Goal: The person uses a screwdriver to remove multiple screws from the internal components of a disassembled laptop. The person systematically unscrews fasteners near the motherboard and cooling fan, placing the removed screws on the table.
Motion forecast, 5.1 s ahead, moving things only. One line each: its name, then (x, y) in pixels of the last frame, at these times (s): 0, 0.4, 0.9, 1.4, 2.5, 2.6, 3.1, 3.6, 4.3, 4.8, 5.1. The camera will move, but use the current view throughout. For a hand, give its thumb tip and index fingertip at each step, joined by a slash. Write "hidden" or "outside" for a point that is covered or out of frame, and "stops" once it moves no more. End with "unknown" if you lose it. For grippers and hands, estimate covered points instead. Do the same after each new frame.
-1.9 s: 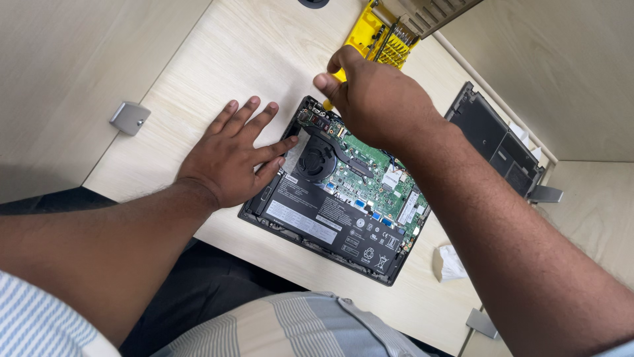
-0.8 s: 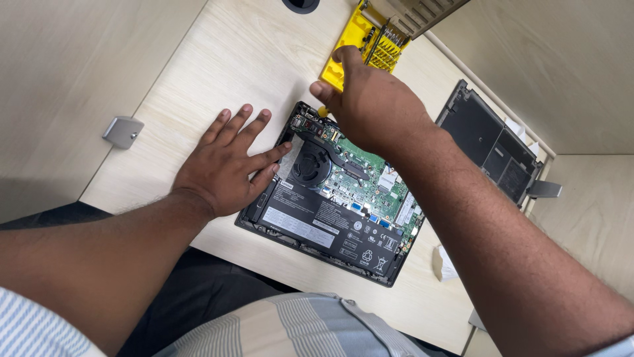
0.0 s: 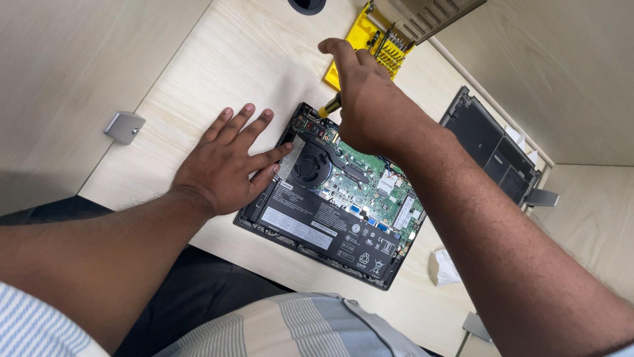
yellow and black screwdriver: (335, 102) (334, 107) (336, 108) (329, 112) (331, 112) (333, 112) (352, 107) (374, 134) hidden hidden hidden
right hand: (345, 114)/(326, 40) (339, 104)/(337, 50) (341, 103)/(344, 46) (324, 92)/(346, 50) (338, 113)/(306, 39) (339, 113)/(307, 40) (348, 113)/(352, 51) (353, 100)/(356, 90) (311, 120)/(321, 119) stops

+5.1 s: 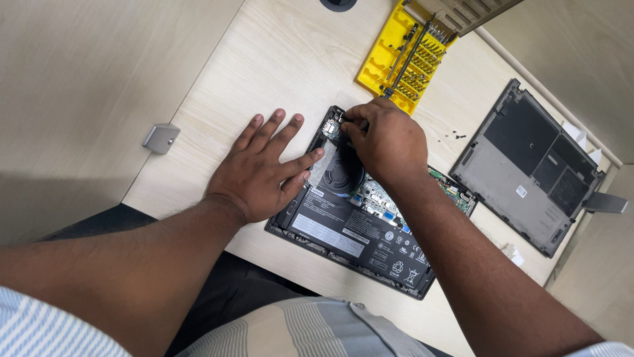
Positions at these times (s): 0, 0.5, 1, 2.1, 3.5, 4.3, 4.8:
right hand: (345, 127)/(351, 121) (347, 129)/(352, 125) (345, 129)/(354, 128) (348, 127)/(355, 125) (448, 144)/(450, 150) (407, 133)/(410, 132) (344, 127)/(351, 123)

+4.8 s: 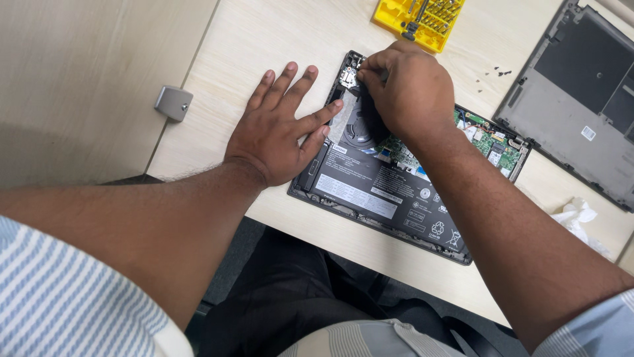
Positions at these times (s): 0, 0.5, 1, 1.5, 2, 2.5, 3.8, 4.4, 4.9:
right hand: (362, 76)/(370, 71) (362, 68)/(368, 70) (365, 67)/(365, 64) (358, 67)/(369, 68) (359, 67)/(368, 67) (358, 70)/(370, 66) (359, 71)/(371, 67) (378, 64)/(390, 67) (494, 88)/(497, 93)

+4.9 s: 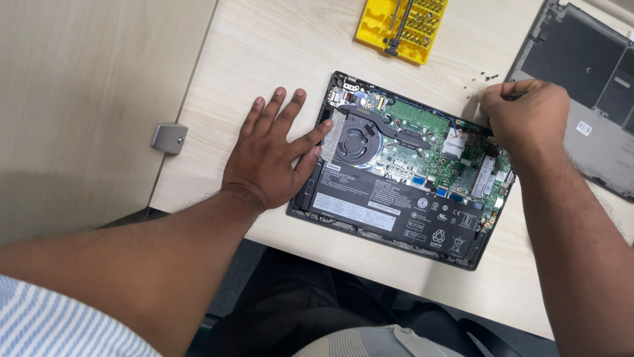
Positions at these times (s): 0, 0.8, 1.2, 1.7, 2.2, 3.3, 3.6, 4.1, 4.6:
yellow and black screwdriver: hidden hidden (526, 158) (475, 93) (431, 85) (413, 80) (411, 72) (415, 87) (411, 92)
small silver screwdriver bit: hidden hidden hidden (416, 102) (383, 92) hidden hidden hidden hidden
right hand: (483, 94)/(487, 99) (505, 99)/(507, 103) (536, 117)/(530, 115) (498, 68)/(480, 84) (436, 73)/(441, 81) (406, 77)/(422, 78) (409, 57)/(432, 84) (416, 79)/(439, 90) (411, 86)/(441, 95)

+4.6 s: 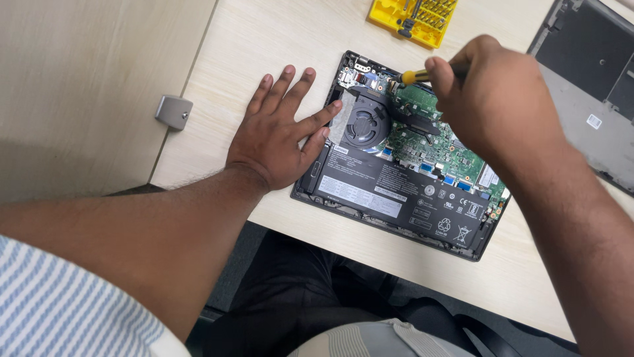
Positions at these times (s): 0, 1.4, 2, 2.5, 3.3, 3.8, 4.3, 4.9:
yellow and black screwdriver: (430, 74) (415, 55) (423, 62) (427, 66) (419, 66) (417, 65) (408, 75) (415, 70)
right hand: (432, 68)/(461, 79) (413, 60)/(429, 36) (422, 67)/(436, 49) (412, 74)/(433, 38) (413, 76)/(425, 60) (440, 69)/(414, 54) (412, 78)/(442, 72) (412, 80)/(422, 66)

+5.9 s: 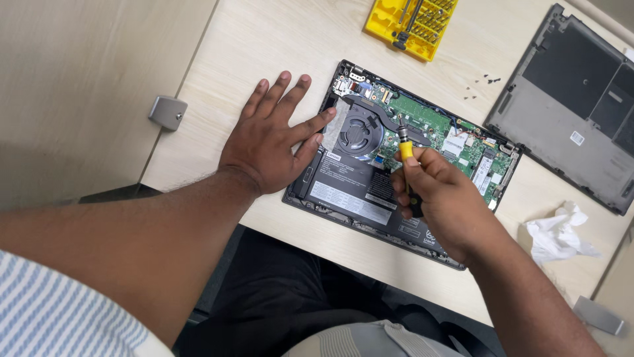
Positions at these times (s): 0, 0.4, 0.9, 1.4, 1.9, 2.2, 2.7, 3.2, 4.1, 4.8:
yellow and black screwdriver: (409, 171) (410, 160) (420, 146) (404, 150) (416, 160) (427, 159) (475, 37) (458, 36) (464, 141) (509, 88)
small silver screwdriver bit: (402, 122) (410, 107) (422, 82) (403, 102) (415, 100) (358, 22) (334, 59) (332, 56) (329, 61) hidden
silver screwdriver bit: hidden hidden hidden hidden hidden hidden hidden hidden (417, 125) (449, 22)
left hand: (318, 137)/(333, 111) (318, 139)/(333, 112) (342, 128)/(347, 96) (398, 89)/(415, 106) (410, 92)/(408, 106) (352, 16)/(349, 27) (332, 69)/(327, 64) (326, 68)/(320, 67) (410, 133)/(409, 132) outside/(438, 2)
right hand: (406, 159)/(397, 171) (412, 149)/(388, 155) (426, 131)/(401, 135) (408, 151)/(382, 168) (427, 146)/(393, 155) (415, 164)/(413, 164) (449, 39)/(461, 35) (445, 51)/(454, 27) (423, 133)/(423, 131) (489, 89)/(492, 60)

